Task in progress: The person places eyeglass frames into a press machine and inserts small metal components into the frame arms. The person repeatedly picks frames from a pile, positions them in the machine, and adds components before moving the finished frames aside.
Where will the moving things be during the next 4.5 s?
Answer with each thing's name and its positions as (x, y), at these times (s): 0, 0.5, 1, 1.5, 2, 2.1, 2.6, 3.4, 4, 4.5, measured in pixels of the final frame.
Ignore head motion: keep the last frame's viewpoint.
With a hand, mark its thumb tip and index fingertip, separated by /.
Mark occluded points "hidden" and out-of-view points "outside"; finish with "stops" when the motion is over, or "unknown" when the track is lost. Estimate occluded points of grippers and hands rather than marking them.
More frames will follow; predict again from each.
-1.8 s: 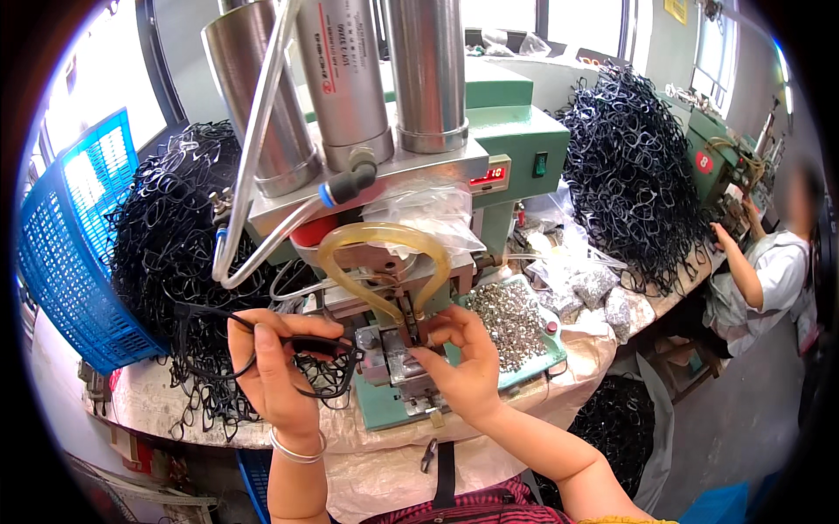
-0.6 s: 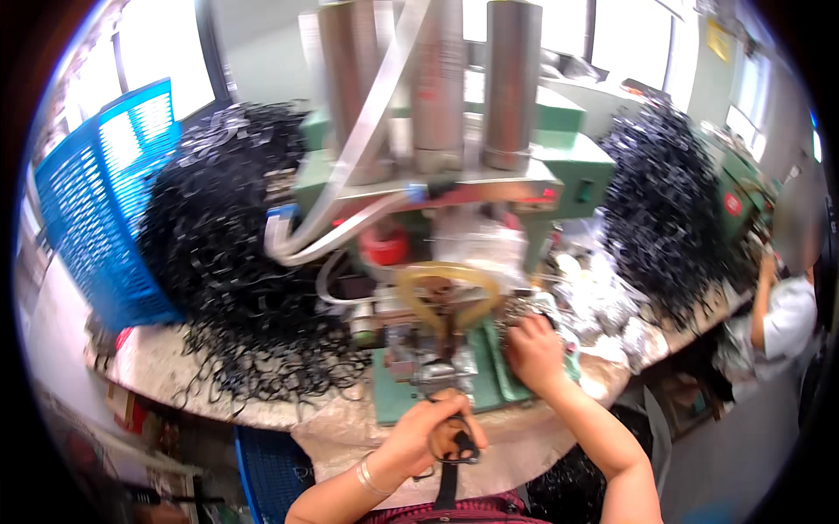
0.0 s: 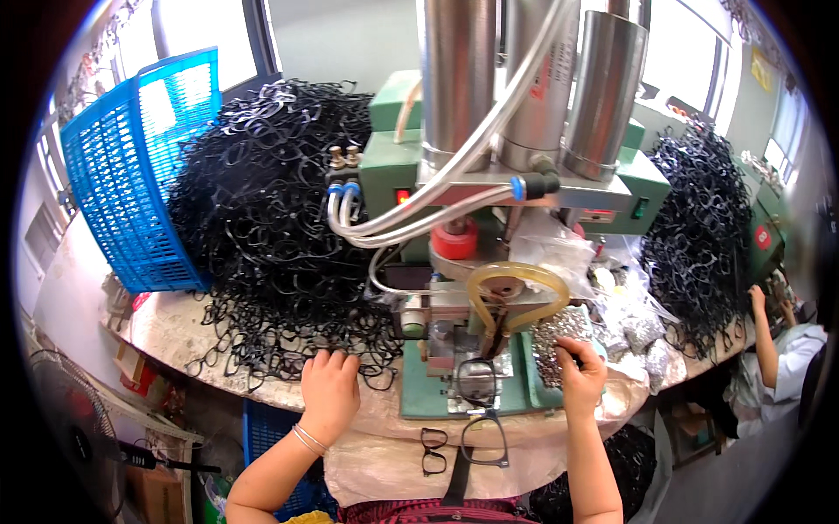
black eyeglass frame: hidden (332, 342) (353, 360) (476, 396) (493, 415) (495, 414) (484, 418) (484, 418) (484, 418) hidden
black eyeglass frame: hidden hidden hidden hidden hidden hidden hidden (342, 342) (398, 345) (487, 413)
left hand: (352, 372)/(354, 366) (321, 332)/(334, 329) (338, 367)/(342, 359) (452, 439)/(448, 441) (473, 424)/(491, 417) (469, 424)/(492, 415) (280, 374)/(274, 360) (337, 345)/(341, 346) (400, 358)/(402, 365) (478, 426)/(495, 415)
right hand: (562, 354)/(564, 346) (549, 384)/(552, 374) (496, 356)/(513, 331) (562, 367)/(564, 351) (548, 355)/(549, 345) (539, 353)/(539, 342) (576, 348)/(579, 341) (508, 350)/(520, 334) (506, 376)/(517, 343) (570, 351)/(574, 348)

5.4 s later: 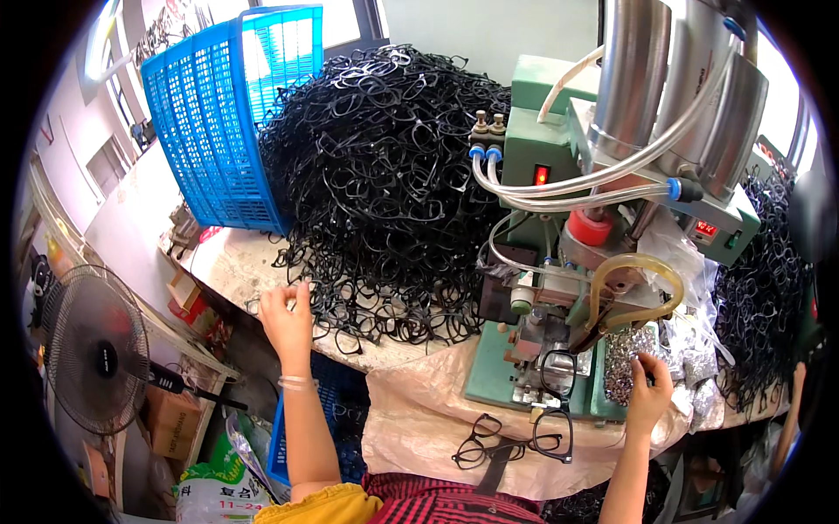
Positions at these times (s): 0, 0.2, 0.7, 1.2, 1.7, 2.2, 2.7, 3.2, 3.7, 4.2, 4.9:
black eyeglass frame: hidden (320, 314) (386, 304) (507, 325) (549, 387) (558, 412) (558, 412) (558, 412) (558, 412) hidden hidden
black eyeglass frame: hidden hidden hidden hidden hidden (267, 298) (248, 287) (431, 330) (498, 293) (555, 408) (554, 406)
left hand: (311, 290)/(300, 304) (327, 314)/(319, 326) (380, 286)/(385, 294) (506, 328)/(508, 338) (537, 415)/(561, 409) (284, 298)/(277, 285) (242, 282)/(241, 280) (414, 312)/(420, 312) (498, 302)/(495, 302) (546, 415)/(561, 408) (414, 313)/(416, 307)
right hand: (637, 365)/(641, 359) (636, 368)/(638, 361) (583, 350)/(595, 336) (578, 364)/(600, 331) (621, 370)/(627, 366) (644, 370)/(645, 366) (638, 409)/(644, 403) (581, 347)/(601, 329) (576, 356)/(598, 325) (619, 374)/(627, 366) (637, 348)/(640, 341)

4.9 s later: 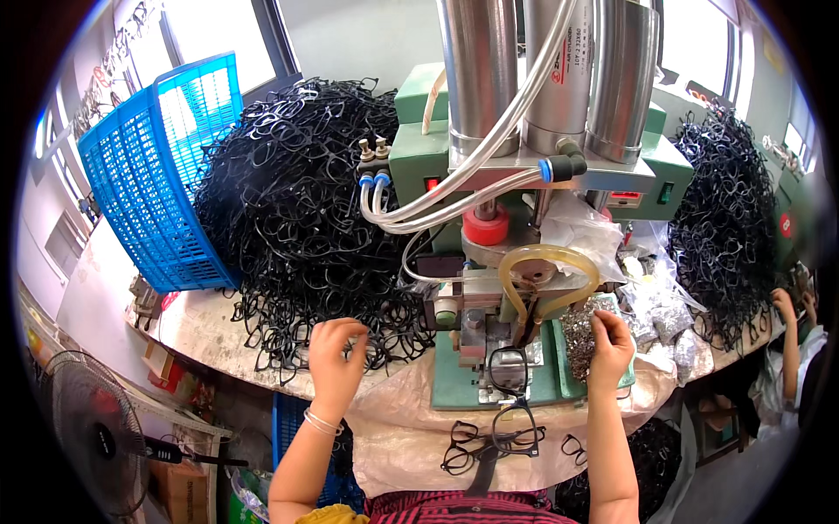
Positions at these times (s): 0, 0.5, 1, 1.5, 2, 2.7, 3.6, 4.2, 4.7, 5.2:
black eyeglass frame: hidden (343, 320) (401, 355) (478, 424) (513, 397) (512, 401) (512, 401) hidden hidden hidden
black eyeglass frame: hidden hidden hidden hidden hidden hidden (387, 343) (415, 389) (526, 392) (540, 395)
left hand: (364, 340)/(363, 333) (335, 314)/(346, 305) (371, 329)/(394, 338) (468, 374)/(477, 389) (519, 381)/(526, 401) (363, 365)/(358, 362) (377, 334)/(385, 328) (465, 381)/(471, 389) (508, 410)/(529, 397) (295, 361)/(290, 355)
right hand: (596, 322)/(597, 315) (609, 367)/(611, 362) (530, 342)/(554, 307) (554, 357)/(563, 327) (577, 352)/(580, 344) (603, 323)/(606, 318) (527, 341)/(544, 315) (559, 363)/(563, 332) (586, 349)/(590, 345) (612, 334)/(612, 329)

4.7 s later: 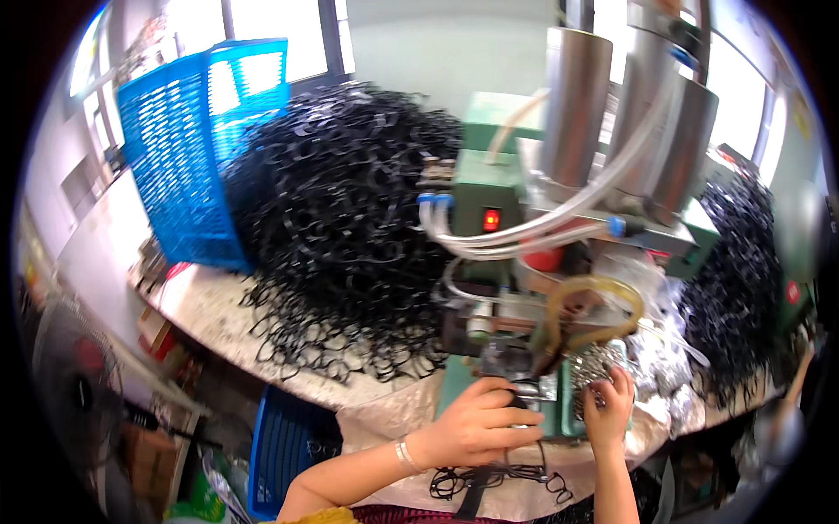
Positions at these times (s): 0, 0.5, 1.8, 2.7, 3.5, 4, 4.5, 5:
black eyeglass frame: hidden hidden (430, 363) (521, 431) (521, 431) (521, 431) hidden hidden
black eyeglass frame: hidden hidden hidden hidden hidden (382, 360) (479, 409) (525, 431)
left hand: (514, 439)/(537, 429) (304, 361)/(300, 354) (439, 361)/(439, 356) (453, 429)/(457, 419) (336, 347)/(335, 346) (387, 349)/(392, 346) (489, 404)/(504, 397) (516, 441)/(531, 431)
right hand: (589, 392)/(593, 388) (615, 380)/(615, 375) (536, 378)/(556, 355) (611, 390)/(611, 386) (616, 418)/(620, 413) (547, 376)/(564, 359) (544, 396)/(559, 364) (596, 393)/(600, 388)

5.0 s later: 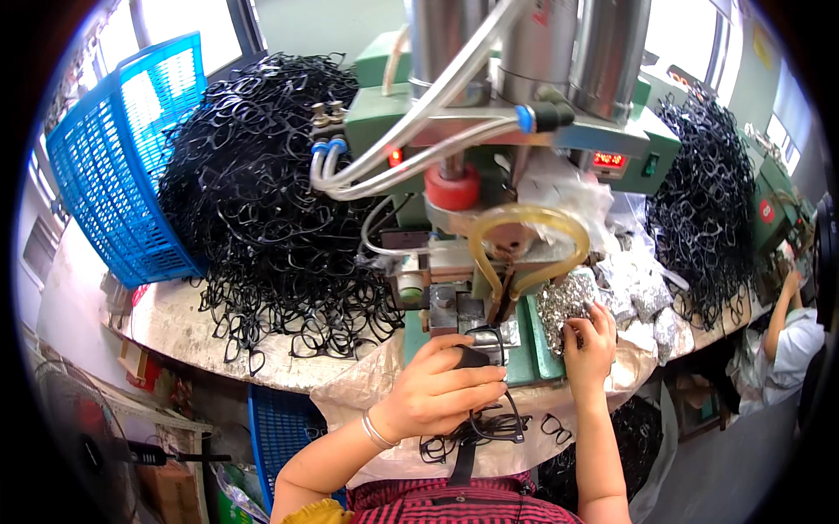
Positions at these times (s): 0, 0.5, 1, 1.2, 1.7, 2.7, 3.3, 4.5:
black eyeglass frame: hidden hidden hidden (309, 314) (332, 349) (495, 389) stops
left hand: (488, 398)/(501, 385) (270, 325)/(258, 317) (309, 338)/(306, 338) (319, 313)/(308, 311) (332, 313)/(356, 310) (513, 363)/(516, 380) (338, 346)/(336, 339) (329, 298)/(354, 284)
right hand: (572, 329)/(576, 323) (572, 324)/(576, 320) (606, 348)/(607, 346) (568, 337)/(570, 328) (501, 322)/(527, 284) (591, 317)/(590, 309) (578, 312)/(579, 303) (500, 322)/(516, 290)

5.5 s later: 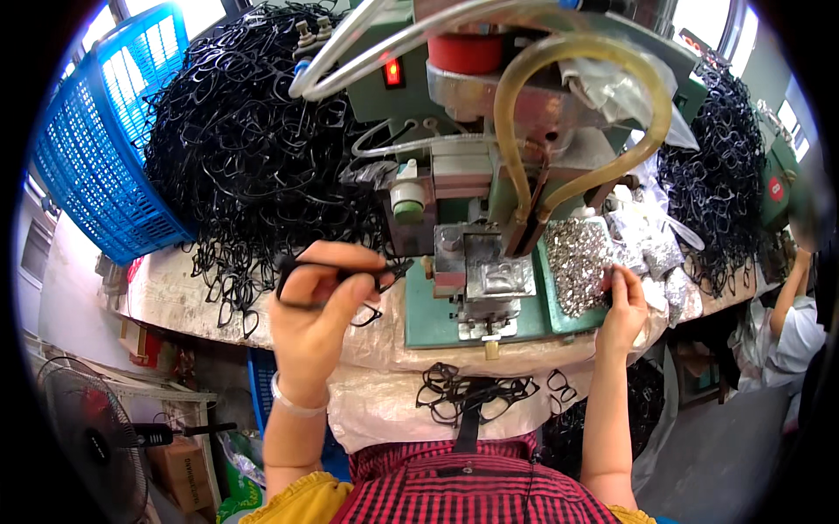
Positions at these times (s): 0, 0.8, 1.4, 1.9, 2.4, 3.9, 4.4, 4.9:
black eyeglass frame: (341, 280) (304, 272) (361, 286) (400, 237) (513, 334) (514, 356) (514, 356) hidden
black eyeglass frame: hidden hidden hidden hidden hidden hidden (320, 270) (503, 346)
left hand: (376, 286)/(369, 263) (340, 266)/(328, 255) (358, 281)/(350, 279) (433, 268)/(418, 267) (506, 353)/(518, 339) (439, 370)/(441, 362) (313, 267)/(324, 246) (492, 365)/(512, 361)
right hand: (615, 272)/(611, 265) (587, 263)/(591, 258) (521, 269)/(531, 247) (509, 281)/(536, 232) (587, 268)/(593, 262) (589, 298)/(590, 289) (506, 268)/(524, 226) (577, 281)/(584, 270)

